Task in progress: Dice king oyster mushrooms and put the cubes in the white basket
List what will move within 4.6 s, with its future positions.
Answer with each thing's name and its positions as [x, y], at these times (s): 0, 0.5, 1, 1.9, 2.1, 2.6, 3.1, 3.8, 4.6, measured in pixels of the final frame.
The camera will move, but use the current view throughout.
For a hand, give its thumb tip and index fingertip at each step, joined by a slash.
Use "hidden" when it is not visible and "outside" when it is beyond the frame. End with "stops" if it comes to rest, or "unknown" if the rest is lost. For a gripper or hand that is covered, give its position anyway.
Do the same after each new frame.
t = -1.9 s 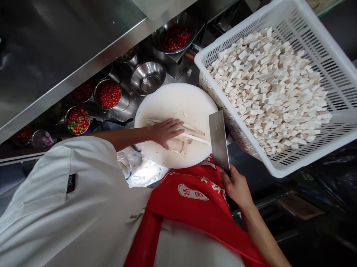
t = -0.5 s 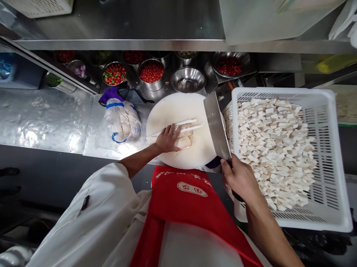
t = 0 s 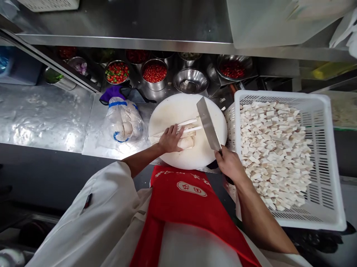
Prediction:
steel cleaver with black handle: [209, 126] [207, 127] [202, 130] [189, 124] [192, 126] [188, 124] [182, 129] [180, 125] [179, 133]
left hand: [181, 150]/[183, 127] [181, 150]/[183, 127] [182, 150]/[180, 127] [183, 151]/[179, 127] [182, 151]/[178, 126] [182, 149]/[177, 126] [179, 149]/[175, 128] [177, 150]/[172, 128] [171, 151]/[165, 128]
right hand: [216, 152]/[216, 152] [213, 152]/[213, 153] [210, 157]/[211, 159] [196, 147]/[196, 147] [201, 153]/[202, 154] [194, 147]/[195, 148] [191, 152]/[192, 152] [186, 149]/[188, 148] [187, 161]/[188, 160]

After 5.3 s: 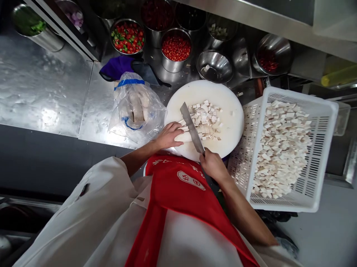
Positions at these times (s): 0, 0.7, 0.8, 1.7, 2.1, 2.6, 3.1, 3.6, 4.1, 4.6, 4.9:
steel cleaver with black handle: [192, 129] [188, 121] [193, 120] [183, 126] [189, 130] [186, 124] [180, 125] [177, 133] [199, 113] [223, 117] [222, 137]
cut king oyster mushroom pieces: [198, 124] [198, 124] [198, 124] [197, 123] [199, 122] [199, 121] [198, 122] [197, 121] [207, 123] [200, 120] [208, 117]
left hand: [182, 145]/[184, 135] [180, 139]/[179, 136] [179, 139]/[177, 136] [181, 138]/[180, 137] [178, 139]/[176, 137] [176, 140]/[174, 137] [174, 144]/[175, 142] [173, 143]/[173, 143] [182, 133]/[182, 133] [200, 126]/[194, 115] [227, 129]/[226, 111]
right hand: [201, 154]/[200, 154] [195, 146]/[194, 146] [199, 149]/[198, 150] [192, 150]/[191, 151] [196, 159]/[195, 158] [193, 154]/[192, 152] [186, 151]/[186, 150] [185, 158]/[184, 159] [197, 142]/[195, 145] [218, 159]/[216, 140] [228, 172]/[219, 157]

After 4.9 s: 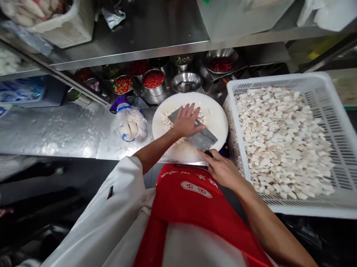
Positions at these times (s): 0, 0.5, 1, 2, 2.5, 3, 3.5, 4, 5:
steel cleaver with black handle: [196, 132] [227, 149] [235, 147] [256, 142] [305, 136] [230, 155] [193, 113] [206, 146] [236, 153]
cut king oyster mushroom pieces: [183, 119] [186, 124] [194, 124] [262, 114] [299, 116] [193, 113] [180, 117] [181, 122] [263, 131]
left hand: [201, 124]/[195, 110] [178, 137]/[170, 126] [195, 134]/[186, 124] [272, 113]/[263, 98] [320, 119]/[315, 115] [212, 87]/[210, 89] [180, 108]/[182, 105] [176, 127]/[179, 115] [264, 139]/[272, 119]
right hand: [211, 165]/[199, 152] [230, 186]/[226, 178] unknown

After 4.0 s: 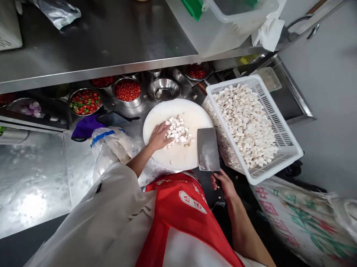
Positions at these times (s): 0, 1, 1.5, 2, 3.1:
steel cleaver with black handle: [208, 150] [236, 149] [267, 160] [222, 140] [191, 154]
cut king oyster mushroom pieces: [177, 132] [253, 128] [278, 137] [183, 120] [178, 147]
left hand: [173, 138]/[171, 125] [252, 133]/[253, 117] [279, 144]/[277, 140] [192, 105]/[187, 105] [183, 151]/[183, 144]
right hand: [212, 172]/[215, 174] [236, 169]/[235, 169] [268, 184]/[265, 186] [230, 166]/[225, 160] [189, 179]/[191, 176]

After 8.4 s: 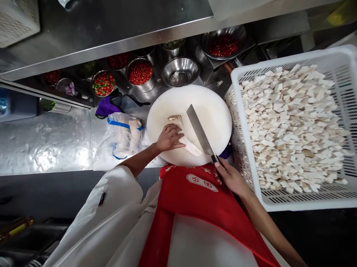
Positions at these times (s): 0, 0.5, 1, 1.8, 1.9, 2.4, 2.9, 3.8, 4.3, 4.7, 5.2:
steel cleaver with black handle: [200, 131] [198, 143] [192, 143] [186, 137] [185, 136] [186, 136] [179, 133] [183, 128] [184, 131] [181, 134] [178, 129]
large king oyster mushroom: [184, 137] [181, 136] [181, 135] [180, 131] [180, 131] [180, 133] [181, 131] [181, 131] stops
left hand: [184, 148]/[182, 138] [190, 157]/[189, 153] [190, 156]/[190, 153] [181, 139]/[179, 130] [180, 140]/[178, 130] [179, 139]/[177, 130] [177, 139]/[174, 130] [177, 139]/[178, 129] stops
right hand: [214, 163]/[209, 160] [216, 184]/[208, 169] [206, 179]/[202, 166] [201, 176]/[195, 163] [197, 169]/[193, 158] [198, 170]/[195, 160] [194, 173]/[189, 161] [191, 163]/[188, 149] [192, 163]/[187, 153] [189, 163]/[189, 159] [184, 154]/[185, 153]

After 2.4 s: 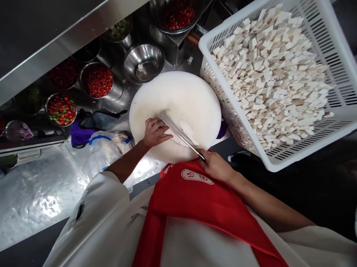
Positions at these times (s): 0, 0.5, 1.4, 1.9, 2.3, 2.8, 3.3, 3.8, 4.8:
steel cleaver with black handle: [178, 131] [170, 132] [172, 125] [174, 129] [173, 132] [167, 127] [164, 124] [220, 134] [197, 135]
large king oyster mushroom: [171, 131] [171, 128] [171, 128] [172, 127] [172, 127] [171, 125] [170, 123] [176, 130] [165, 126]
left hand: [172, 137]/[167, 129] [170, 138]/[163, 129] [171, 138]/[167, 127] [170, 137]/[165, 128] [170, 136]/[165, 127] [170, 137]/[166, 128] [168, 137]/[164, 127] [168, 130]/[178, 124] [154, 141]/[151, 131]
right hand: [204, 162]/[197, 152] [201, 168]/[192, 156] [194, 158]/[186, 144] [195, 159]/[186, 150] [192, 160]/[190, 155] [184, 151]/[184, 148] [182, 149]/[178, 142] [223, 173]/[219, 171] [213, 163]/[205, 152]

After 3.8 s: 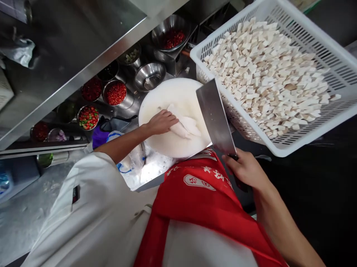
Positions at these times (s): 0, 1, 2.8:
steel cleaver with black handle: [215, 119] [197, 127] [188, 122]
large king oyster mushroom: [178, 125] [169, 124] [192, 115]
left hand: [171, 126]/[180, 120] [160, 137]/[157, 129] [176, 125]/[171, 124]
right hand: [223, 153]/[220, 153] [215, 151]/[207, 143] [211, 141]/[200, 136]

